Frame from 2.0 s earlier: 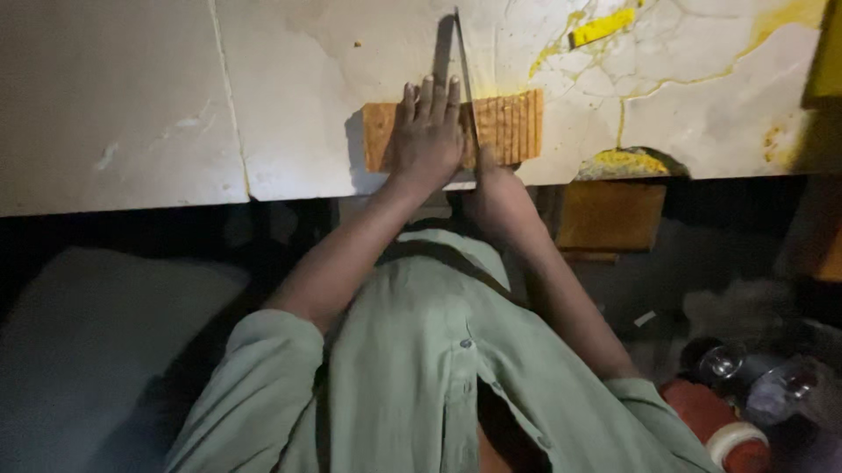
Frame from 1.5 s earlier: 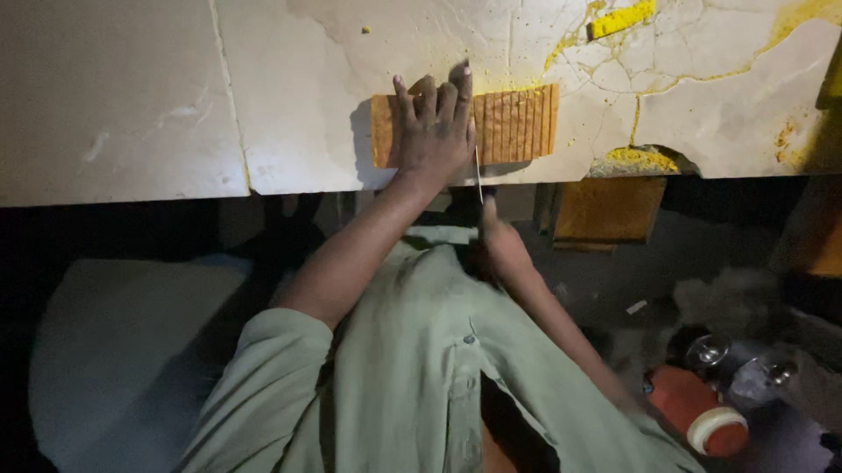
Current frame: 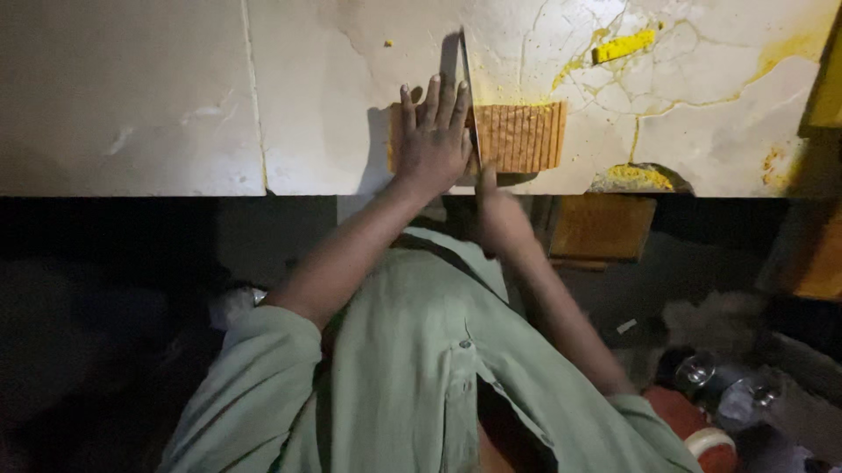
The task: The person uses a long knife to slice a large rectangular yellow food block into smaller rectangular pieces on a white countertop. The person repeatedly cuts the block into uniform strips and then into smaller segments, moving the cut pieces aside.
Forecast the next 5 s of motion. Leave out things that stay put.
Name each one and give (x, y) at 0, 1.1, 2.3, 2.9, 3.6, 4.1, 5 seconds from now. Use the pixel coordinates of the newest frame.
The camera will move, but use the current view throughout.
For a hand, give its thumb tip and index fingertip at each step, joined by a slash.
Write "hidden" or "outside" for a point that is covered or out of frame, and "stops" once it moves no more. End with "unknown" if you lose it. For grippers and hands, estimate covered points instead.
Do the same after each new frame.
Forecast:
long knife: (474, 118) (478, 195) (446, 79) (449, 88) (440, 77) (442, 137) (422, 75)
left hand: (467, 131)/(460, 81) (457, 135)/(451, 85) (441, 125)/(438, 84) (435, 128)/(435, 78) (434, 139)/(426, 83) (435, 130)/(425, 80) (419, 124)/(411, 78)
right hand: (469, 210)/(489, 169) (459, 274)/(487, 226) (451, 184)/(471, 141) (449, 188)/(468, 144) (437, 182)/(462, 130) (450, 234)/(461, 185) (418, 186)/(440, 147)

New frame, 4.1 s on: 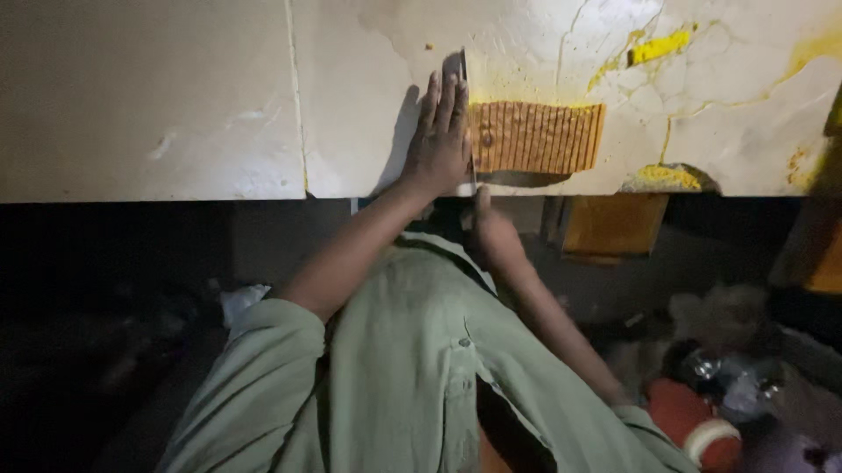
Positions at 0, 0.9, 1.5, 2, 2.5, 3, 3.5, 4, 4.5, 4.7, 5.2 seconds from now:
long knife: (471, 138) (458, 77) (458, 91) (453, 145) (458, 185) (487, 67) (600, 51) outside outside outside (540, 77)
brown-crusted yellow loaf: (516, 137) (513, 133) (514, 135) (512, 136) (511, 136) (511, 135) (503, 130) (201, 35) outside outside hidden
left hand: (468, 131)/(461, 82) (451, 126)/(446, 79) (450, 127)/(446, 76) (447, 137)/(441, 86) (442, 135)/(440, 87) (407, 117)/(399, 84) (431, 186)/(414, 148) (171, 97)/(98, 91) (184, 107)/(111, 90) (170, 93)/(95, 81) (245, 119)/(189, 115)
right hand: (478, 234)/(489, 186) (452, 188)/(473, 148) (449, 186)/(468, 150) (451, 227)/(468, 208) (439, 279)/(468, 233) (491, 183)/(501, 150) (586, 132)/(592, 119) (335, 57)/(335, 40) (222, 38)/(211, 34) (317, 52)/(313, 26) (596, 121)/(593, 103)

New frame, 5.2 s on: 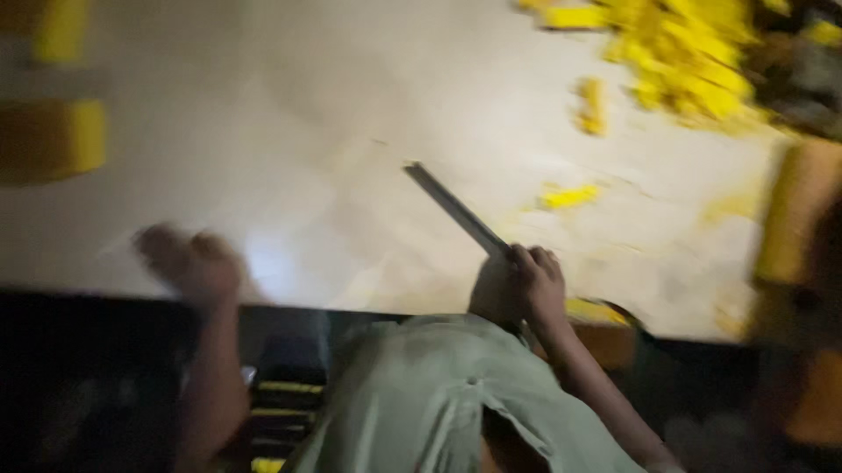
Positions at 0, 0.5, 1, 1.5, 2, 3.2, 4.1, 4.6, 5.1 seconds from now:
long knife: (467, 221) (589, 192) outside (526, 214) (559, 307) (610, 403) (651, 312) (566, 326) (478, 292)
yellow loaf with wrinkled golden crust: (799, 213) (799, 213) (799, 213) (799, 213) hidden (716, 201) (460, 211) (455, 214) (401, 255)
pile of yellow offcuts: (678, 53) (678, 53) (655, 1) hidden hidden outside hidden hidden hidden
left hand: (205, 232)/(158, 224) (431, 233)/(391, 206) (432, 228)/(393, 200) (422, 217)/(392, 188) (412, 222)/(395, 186) (744, 290)/(732, 276) (427, 255)/(379, 223) (518, 256)/(541, 197) (465, 289)/(473, 238)
right hand: (515, 264)/(512, 248) (654, 224)/(642, 211) (696, 23)/outside (566, 275)/(564, 254) (570, 368)/(579, 354) (615, 450)/(615, 449) (644, 371)/(660, 363) (550, 381)/(562, 365) (466, 362)/(478, 347)

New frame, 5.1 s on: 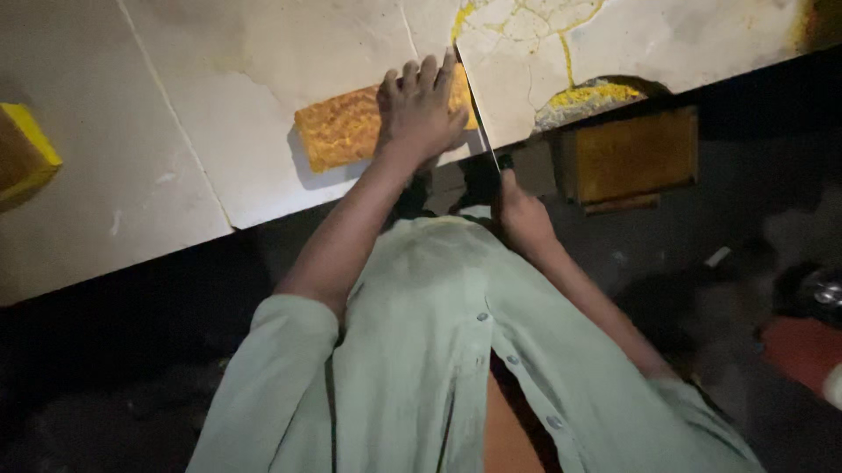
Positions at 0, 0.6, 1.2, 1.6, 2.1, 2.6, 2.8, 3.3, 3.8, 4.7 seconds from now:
long knife: (482, 125) (488, 156) (514, 101) (476, 115) (495, 151) (447, 40) (486, 143) (440, 45) (462, 112) (447, 72)
left hand: (458, 120)/(443, 57) (461, 105)/(447, 53) (483, 138)/(487, 111) (452, 106)/(439, 58) (461, 95)/(443, 48) (452, 96)/(436, 57) (455, 101)/(437, 56) (450, 97)/(428, 51) (449, 100)/(428, 53) (439, 99)/(418, 54)
right hand: (497, 200)/(503, 181) (508, 228)/(512, 203) (516, 193)/(530, 174) (509, 199)/(510, 151) (509, 231)/(522, 193) (468, 147)/(480, 107) (506, 221)/(517, 181) (462, 151)/(473, 105) (493, 188)/(492, 156) (478, 165)/(482, 117)

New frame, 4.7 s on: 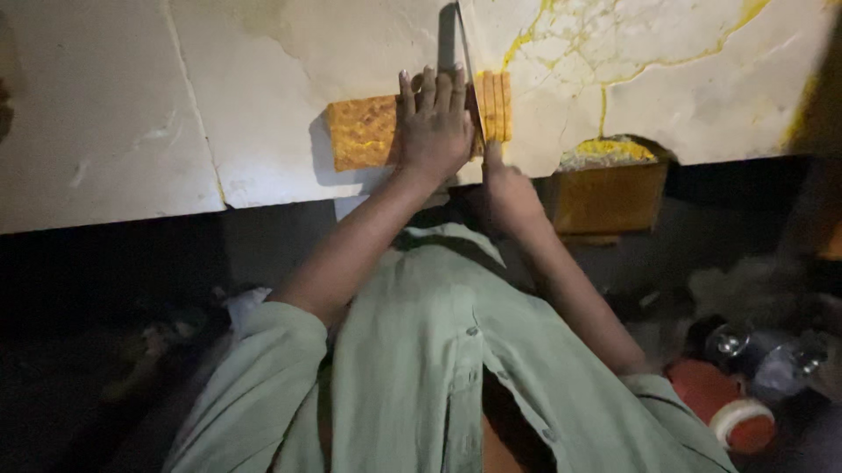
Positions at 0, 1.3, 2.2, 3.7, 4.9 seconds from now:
long knife: (475, 89) (477, 167) (458, 113) (445, 93) (451, 169)
left hand: (465, 116)/(456, 66) (457, 120)/(445, 71) (449, 117)/(435, 66) (439, 118)/(422, 66) (428, 122)/(410, 70)
right hand: (485, 188)/(499, 142) (493, 259)/(503, 210) (464, 204)/(478, 173) (455, 195)/(471, 150) (461, 261)/(471, 209)

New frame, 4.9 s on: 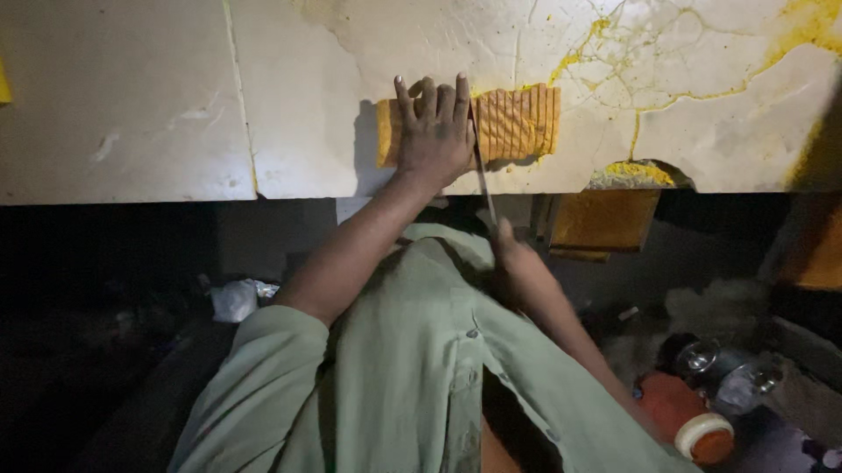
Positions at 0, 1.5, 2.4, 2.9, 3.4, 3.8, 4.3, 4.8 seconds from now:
long knife: (482, 177) (462, 152) (451, 95) (458, 175) (433, 67) (446, 152) (437, 135) (428, 83)
left hand: (468, 129)/(459, 77) (453, 126)/(442, 76) (444, 115)/(433, 66) (436, 115)/(428, 68) (427, 109)/(424, 69) (436, 128)/(425, 75) (426, 125)/(419, 76) (421, 121)/(412, 70)
right hand: (483, 269)/(499, 219) (470, 238)/(474, 194) (449, 191)/(472, 144) (463, 274)/(475, 228) (438, 181)/(450, 145) (458, 244)/(465, 201) (440, 248)/(459, 189) (434, 187)/(448, 140)

